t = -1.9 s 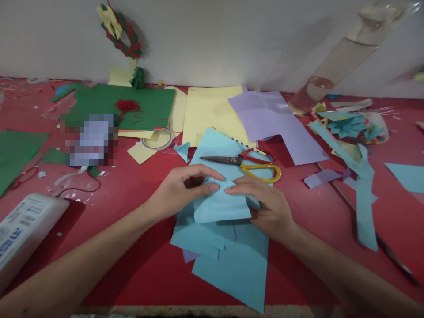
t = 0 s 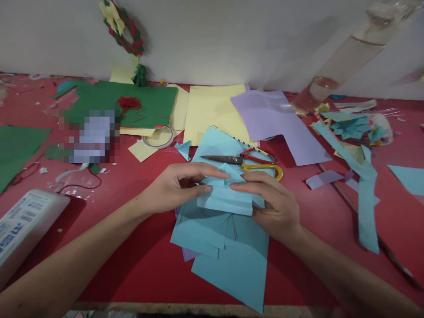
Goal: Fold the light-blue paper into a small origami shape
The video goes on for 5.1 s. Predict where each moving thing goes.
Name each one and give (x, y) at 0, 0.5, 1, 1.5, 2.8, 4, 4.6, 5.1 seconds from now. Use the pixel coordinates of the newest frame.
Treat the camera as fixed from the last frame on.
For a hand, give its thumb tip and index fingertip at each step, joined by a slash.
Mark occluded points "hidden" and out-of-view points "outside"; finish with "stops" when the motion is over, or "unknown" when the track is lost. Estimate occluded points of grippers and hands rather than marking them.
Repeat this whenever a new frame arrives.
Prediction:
folded light-blue origami paper: (226, 192) (224, 192) (226, 184) (228, 186) (227, 185) (226, 179) (227, 180) (225, 185)
left hand: (213, 190)/(225, 177) (212, 188)/(227, 180) (215, 191)/(227, 170) (215, 192)/(227, 169) (212, 185)/(223, 169) (223, 194)/(234, 173) (219, 189)/(233, 170) (220, 194)/(231, 179)
right hand: (241, 191)/(230, 190) (237, 193)/(228, 191) (235, 196)/(228, 194) (238, 196)/(234, 188) (247, 195)/(243, 194) (240, 188)/(243, 182) (239, 183)/(245, 169) (231, 197)/(234, 185)

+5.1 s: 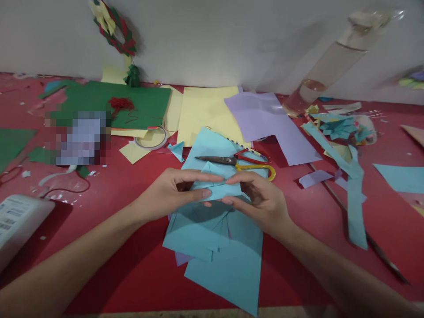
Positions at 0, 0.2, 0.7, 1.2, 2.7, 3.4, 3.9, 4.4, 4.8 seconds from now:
folded light-blue origami paper: (218, 185) (215, 188) (216, 184) (217, 184) (205, 204) (203, 207) stops
left hand: (213, 195)/(224, 180) (211, 195)/(221, 182) (213, 193)/(224, 183) (209, 191)/(226, 179) (219, 200)/(213, 199) (217, 206)/(217, 207) (213, 201)/(214, 200) stops
right hand: (224, 197)/(226, 186) (225, 202)/(222, 194) (229, 192)/(231, 190) (231, 182)/(238, 180) (222, 204)/(226, 191) (219, 217)/(225, 202) (218, 205)/(222, 192) (218, 207)/(224, 203) (217, 210)/(225, 204)

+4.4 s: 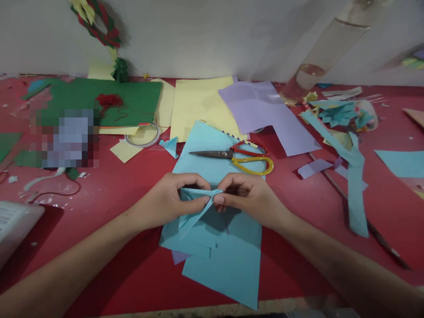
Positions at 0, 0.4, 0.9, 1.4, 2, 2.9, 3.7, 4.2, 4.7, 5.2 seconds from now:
folded light-blue origami paper: (197, 205) (196, 204) (194, 205) (194, 205) (196, 202) (201, 202) (209, 208) (209, 207) (210, 208) (211, 211)
left hand: (208, 196)/(210, 196) (210, 197)/(210, 198) (213, 198)/(211, 200) (210, 199)/(210, 199) (209, 195)/(209, 197) (208, 189)/(208, 190) (210, 189)/(211, 196) (213, 189)/(213, 196) (211, 190)/(212, 197) (212, 192)/(211, 199)
right hand: (213, 203)/(220, 198) (212, 207)/(220, 200) (215, 204)/(220, 201) (213, 205)/(220, 203) (217, 195)/(219, 197) (219, 188)/(211, 187) (220, 187)/(211, 180) (221, 189)/(209, 186) (216, 188)/(216, 179) (215, 190)/(221, 183)

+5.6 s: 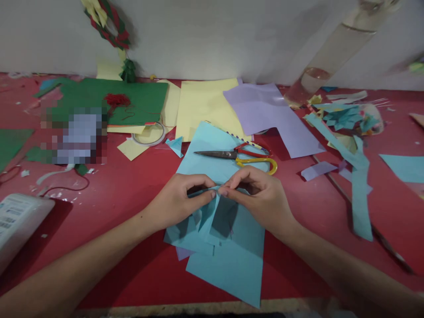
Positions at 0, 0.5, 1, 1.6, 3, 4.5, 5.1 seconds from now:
folded light-blue origami paper: (215, 210) (215, 209) (214, 207) (212, 207) (213, 200) (211, 200) (209, 198)
left hand: (216, 192)/(216, 198) (219, 187)/(218, 196) (223, 195)/(221, 200) (223, 194)/(218, 199) (219, 185)/(205, 191) (213, 181)/(208, 183) (207, 178)/(204, 181)
right hand: (218, 193)/(232, 189) (222, 191)/(240, 190) (223, 188)/(243, 190) (221, 187)/(237, 186) (219, 192)/(228, 206) (213, 198)/(226, 211) (213, 200)/(225, 214)

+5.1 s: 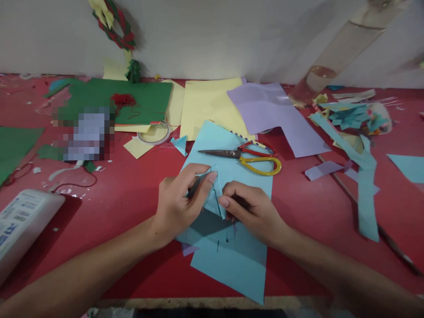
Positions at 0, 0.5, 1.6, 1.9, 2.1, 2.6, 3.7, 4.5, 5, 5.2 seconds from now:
folded light-blue origami paper: (214, 195) (213, 195) (213, 191) (213, 190) (213, 189) (213, 180) (218, 188) stops
left hand: (212, 176)/(209, 179) (214, 175)/(209, 177) (222, 175)/(197, 191) (222, 175)/(195, 192) (219, 174)/(197, 192) (215, 168)/(200, 186) (205, 189)/(212, 187) (200, 192)/(209, 191) (204, 191)/(210, 191) (205, 191)/(211, 191)
right hand: (217, 198)/(229, 211) (216, 199)/(231, 213) (219, 197)/(233, 216) (217, 198)/(233, 215) (216, 197)/(231, 214) (223, 191)/(232, 210) (223, 194)/(217, 187) (228, 195)/(222, 192) stops

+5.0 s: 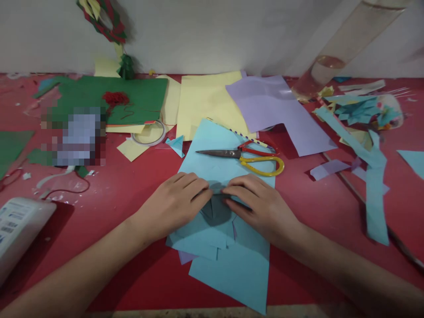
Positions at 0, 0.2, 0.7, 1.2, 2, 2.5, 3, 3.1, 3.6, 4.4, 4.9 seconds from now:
folded light-blue origami paper: (217, 191) (218, 190) (221, 194) (224, 191) (225, 194) (223, 193) (221, 192) (222, 192) (226, 189) (224, 191) (220, 191)
left hand: (202, 195)/(209, 194) (204, 195)/(210, 194) (208, 193)/(214, 191) (214, 196)/(213, 197) (213, 196)/(214, 195) (211, 196)/(214, 193) (210, 190)/(216, 188) (213, 189)/(218, 187) (215, 191)/(222, 188) (217, 190)/(220, 190) (209, 190)/(214, 189)
right hand: (227, 199)/(221, 194) (227, 198)/(223, 194) (231, 206)/(225, 203) (234, 208)/(227, 202) (237, 207)/(230, 205) (234, 210)/(230, 206) (230, 205)/(226, 199) (230, 205)/(227, 199) (232, 203)/(229, 199) (235, 205)/(228, 204) (233, 205)/(229, 202)

